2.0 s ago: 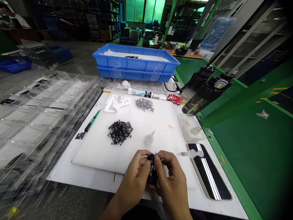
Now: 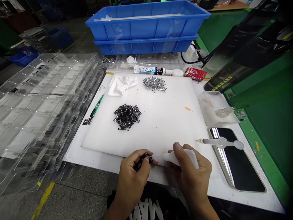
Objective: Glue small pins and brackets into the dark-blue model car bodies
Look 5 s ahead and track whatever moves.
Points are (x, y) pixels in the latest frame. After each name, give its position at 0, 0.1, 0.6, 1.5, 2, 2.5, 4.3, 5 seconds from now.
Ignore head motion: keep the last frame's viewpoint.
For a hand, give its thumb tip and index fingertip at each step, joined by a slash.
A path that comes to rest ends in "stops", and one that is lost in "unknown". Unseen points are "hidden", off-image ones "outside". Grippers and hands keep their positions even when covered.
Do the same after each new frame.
translucent glue bottle with nozzle: (182, 158) (181, 159) (180, 158) (187, 161) (184, 161) (185, 161) (167, 121) (167, 121)

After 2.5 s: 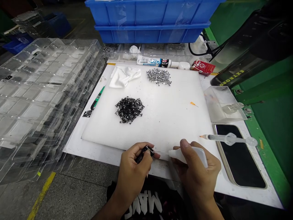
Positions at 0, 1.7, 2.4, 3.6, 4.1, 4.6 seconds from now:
translucent glue bottle with nozzle: (190, 156) (172, 116) stops
thin metal needle: hidden hidden (169, 147) (173, 153) hidden hidden

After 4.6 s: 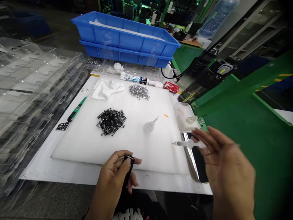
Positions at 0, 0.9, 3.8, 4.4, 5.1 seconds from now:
dark-blue model car body: (128, 168) (140, 163) stops
clear syringe with orange tip: (188, 144) (171, 151) (201, 157) (173, 160) (176, 160)
left hand: (133, 155)/(132, 154) (137, 160)/(135, 143) stops
right hand: (224, 141)/(208, 127) (187, 134)/(171, 147) (224, 144)/(194, 154) (194, 146)/(173, 159) (191, 144)/(174, 159)

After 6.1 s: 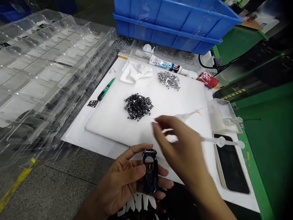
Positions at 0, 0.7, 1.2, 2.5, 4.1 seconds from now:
dark-blue model car body: (150, 171) (148, 155) (159, 154) (168, 157) (178, 173)
small black bracket: hidden (168, 149) (163, 156) hidden hidden
left hand: (145, 165)/(151, 148) (146, 152)/(142, 136) (154, 149)/(151, 136) (158, 163)/(156, 140) (171, 178)/(179, 169)

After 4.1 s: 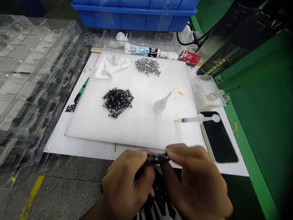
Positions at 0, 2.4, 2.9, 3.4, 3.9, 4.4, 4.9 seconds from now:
dark-blue model car body: hidden hidden hidden (150, 143) (153, 152) (147, 151) (138, 149)
small silver pin: hidden hidden (160, 72) (168, 139) (154, 135) (147, 140) hidden

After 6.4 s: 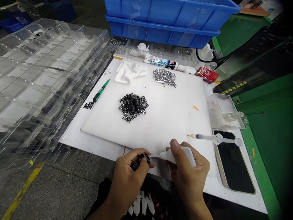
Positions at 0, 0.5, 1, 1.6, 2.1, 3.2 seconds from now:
dark-blue model car body: (140, 161) (140, 161) (140, 161) (140, 160) hidden (160, 171)
translucent glue bottle with nozzle: (179, 156) (183, 157) (183, 158) (180, 138) (162, 122) (162, 122)
left hand: (150, 155)/(152, 155) (149, 155)/(152, 155) (148, 154)/(151, 154) (147, 155)/(151, 156) outside (171, 167)/(171, 170)
right hand: (171, 140)/(176, 162) (175, 140)/(179, 161) (170, 143)/(177, 161) (181, 128)/(177, 127) (172, 177)/(165, 167) (267, 121)/(279, 108)

